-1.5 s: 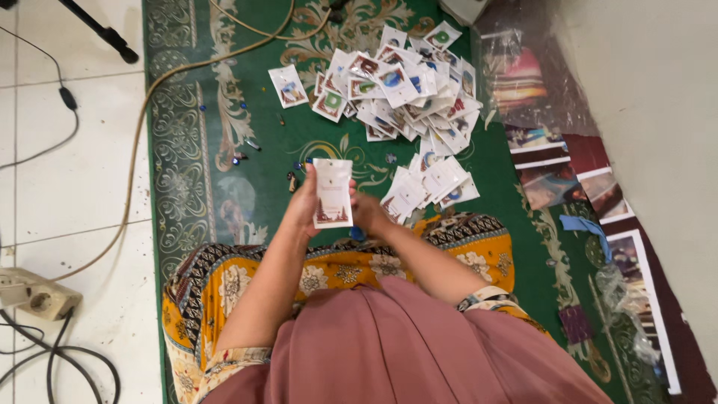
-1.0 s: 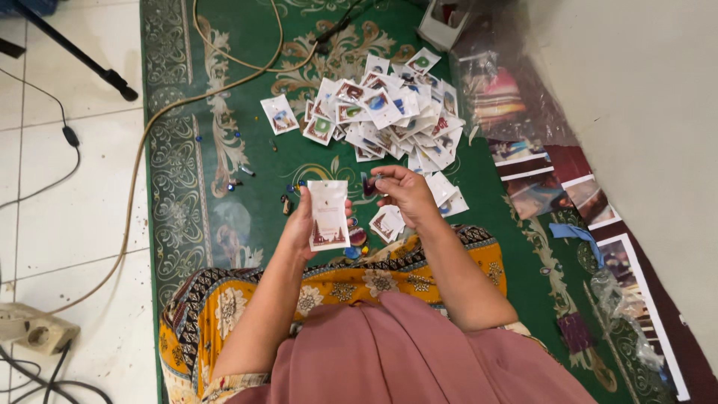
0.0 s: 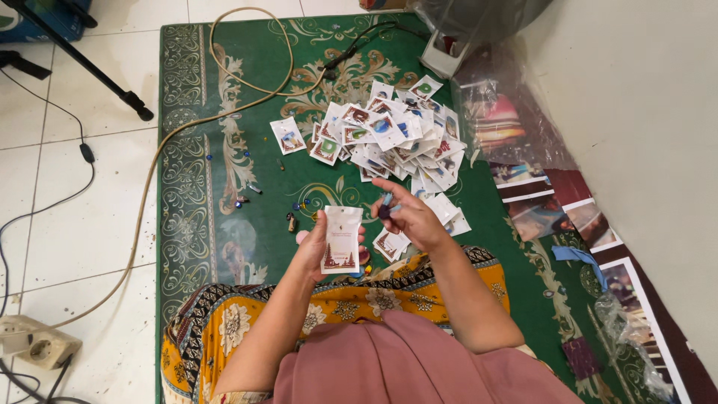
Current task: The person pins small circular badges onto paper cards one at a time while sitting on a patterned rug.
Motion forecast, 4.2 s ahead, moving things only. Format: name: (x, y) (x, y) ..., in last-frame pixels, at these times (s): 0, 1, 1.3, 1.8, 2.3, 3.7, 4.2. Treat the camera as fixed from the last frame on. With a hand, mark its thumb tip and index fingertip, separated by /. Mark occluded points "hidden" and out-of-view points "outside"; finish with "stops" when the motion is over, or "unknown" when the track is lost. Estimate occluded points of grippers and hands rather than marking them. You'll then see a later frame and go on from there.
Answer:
dark maroon and blue badge: (385, 209) (378, 204) (374, 197) (353, 230) (352, 233) (350, 247) (352, 234)
left hand: (319, 208)/(359, 225) (328, 210)/(359, 230) (334, 212)/(361, 228) (337, 217)/(364, 227) (333, 213)/(359, 224) (335, 212)/(358, 226) (337, 212)/(345, 212)
right hand: (393, 214)/(376, 182) (391, 194)/(371, 193) (379, 195)/(376, 179) (354, 218)/(353, 219) (353, 232)/(356, 224) (352, 230)/(348, 232) (348, 214)/(358, 184)

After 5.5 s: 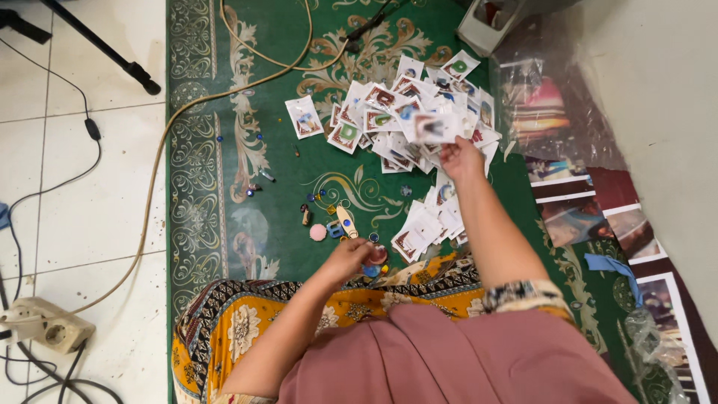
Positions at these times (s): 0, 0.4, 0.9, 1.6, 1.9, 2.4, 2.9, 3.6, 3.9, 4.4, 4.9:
white printed card pouch: hidden hidden hidden hidden hidden hidden hidden (411, 237) (386, 218) (376, 236) (380, 237)
round blue badge: (371, 270) (371, 270) (364, 265) (364, 251) (363, 229) (374, 217) (410, 202) (403, 215) (402, 224) (388, 241) hidden
round dark red badge: (377, 255) (377, 255) (372, 248) (361, 230) (362, 232) (364, 237) (364, 237) (364, 237) hidden hidden hidden
left hand: (372, 245)/(375, 256) (354, 294)/(347, 293) (363, 331)/(359, 327) (366, 292)/(365, 291) (360, 245)/(359, 239) (363, 217)/(362, 212) (406, 239)/(406, 231) (409, 230)/(398, 229) (383, 228)/(383, 217) (348, 205)/(388, 210) (354, 201)/(391, 215)
right hand: (456, 135)/(454, 140) (431, 170)/(427, 164) (380, 286)/(383, 283) (363, 262)/(365, 247) (370, 227)/(366, 217) (375, 222)/(375, 201) (409, 193)/(408, 189) (403, 203)/(401, 198) (403, 211)/(396, 199) (392, 221)/(382, 206) (394, 201)/(390, 196)

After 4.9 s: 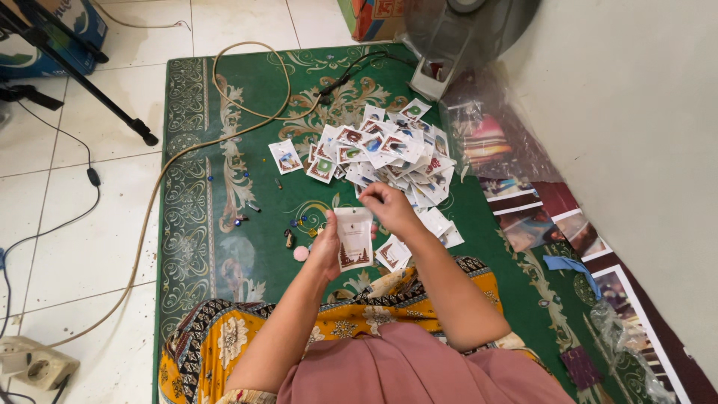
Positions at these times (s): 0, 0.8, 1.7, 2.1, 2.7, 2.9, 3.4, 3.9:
white printed card pouch: (353, 238) (354, 244) (348, 255) (347, 259) (346, 257) (344, 252) (341, 239) (341, 233)
left hand: (329, 208)/(362, 220) (334, 214)/(362, 223) (357, 222)/(362, 239) (348, 231)/(363, 239) (339, 227)/(357, 241) (330, 224)/(358, 241) (322, 210)/(358, 224) (326, 204)/(354, 215)
right hand: (362, 204)/(358, 201) (353, 217)/(357, 215) (363, 243)/(355, 243) (359, 249)/(349, 246) (351, 241)/(346, 241) (370, 203)/(363, 213) (354, 194)/(354, 183) (352, 188)/(353, 177)

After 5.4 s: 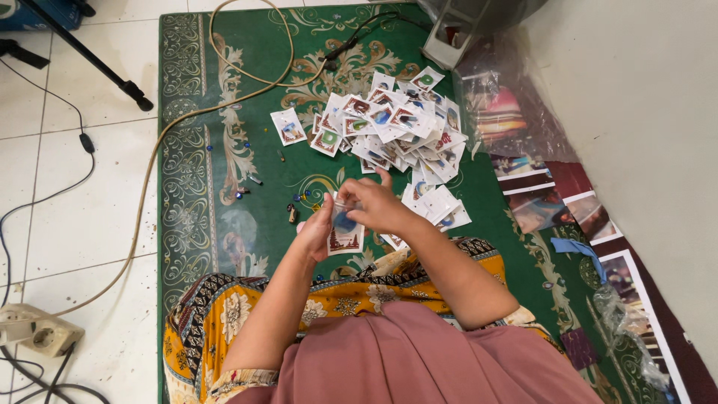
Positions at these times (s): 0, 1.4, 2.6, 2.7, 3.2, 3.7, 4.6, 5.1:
white printed card pouch: (346, 226) (357, 216) (420, 119) (421, 119) (402, 71) stops
round blue badge: (344, 220) (360, 217) (419, 100) (420, 100) (405, 77) (405, 77) hidden hidden
card pouch with blue badge: hidden hidden hidden hidden hidden hidden (341, 189) (350, 170)
card pouch with pale blue badge: hidden hidden hidden hidden hidden hidden (410, 169) (397, 188)
left hand: (330, 193)/(356, 203) (352, 191)/(350, 191) (320, 209)/(328, 211) (322, 209)/(328, 211) (328, 211)/(334, 212) (329, 210)/(334, 212) (349, 221)/(345, 216) (354, 209)/(352, 196)
right hand: (347, 218)/(344, 201) (354, 194)/(356, 189) (435, 126)/(435, 128) (433, 128)/(434, 128) (385, 180)/(389, 170) (360, 144)/(389, 138) (389, 202)/(406, 184) (393, 169)/(399, 163)

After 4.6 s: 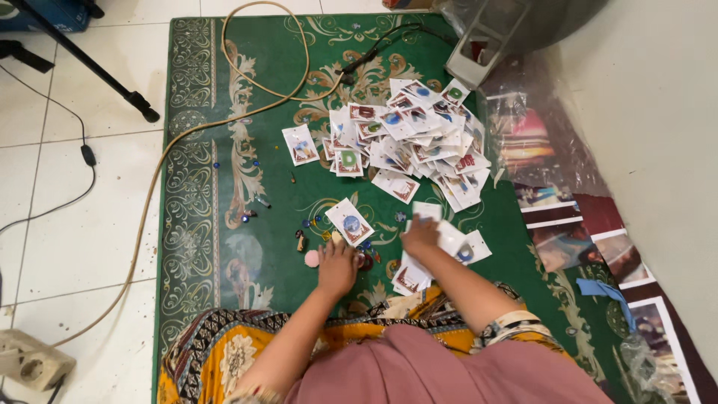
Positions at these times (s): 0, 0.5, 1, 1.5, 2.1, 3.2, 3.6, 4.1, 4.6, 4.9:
white printed card pouch: (395, 185) (393, 184) (399, 202) (346, 242) (302, 252) (321, 276) (337, 285) (339, 273) (346, 273) (355, 282)
round dark red badge: (363, 261) (363, 261) (363, 261) (363, 261) (363, 261) (373, 238) (378, 250) hidden hidden hidden
card pouch with blue badge: (350, 222) (360, 205) stops
card pouch with pale blue badge: (426, 215) (416, 239) stops
left hand: (357, 259)/(352, 251) (362, 244)/(361, 228) (370, 238)/(369, 224) (345, 238)/(348, 238) (297, 250)/(300, 243) (284, 249)/(332, 243) (312, 254)/(354, 258) (312, 241)/(352, 251) (320, 239)/(362, 242) (327, 244)/(365, 247)
right hand: (400, 235)/(418, 217) (406, 199)/(412, 192) (401, 217)/(414, 200) (356, 256)/(359, 249) (364, 254)/(363, 243) (377, 243)/(373, 221) (379, 240)/(374, 229) (346, 251)/(351, 243) (349, 238)/(350, 237) (355, 247)/(359, 246)

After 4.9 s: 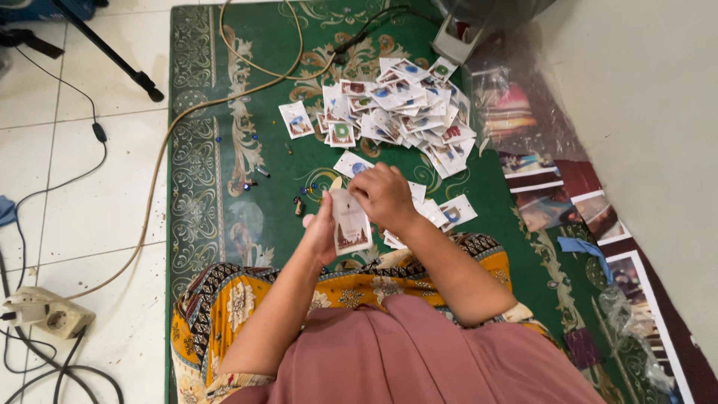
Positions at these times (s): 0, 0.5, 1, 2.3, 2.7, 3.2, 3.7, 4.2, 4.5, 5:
white printed card pouch: (350, 221) (354, 225) (353, 226) (369, 226) (364, 217) (368, 202) (373, 191) (373, 201) stops
left hand: (324, 190)/(359, 197) (332, 191)/(365, 200) (340, 194)/(360, 205) (358, 189)/(387, 206) (352, 182)/(379, 199) (348, 171)/(384, 190) (352, 155)/(391, 171) (351, 164)/(394, 183) (352, 165)/(392, 184) (349, 161)/(389, 178)
right hand: (349, 191)/(353, 190) (356, 195)/(357, 197) (362, 211)/(363, 205) (369, 208)/(364, 206) (364, 201)/(362, 194) (378, 155)/(367, 139) (375, 152)/(372, 140) (378, 164)/(375, 153) (375, 167)/(378, 155) (377, 164)/(375, 150)

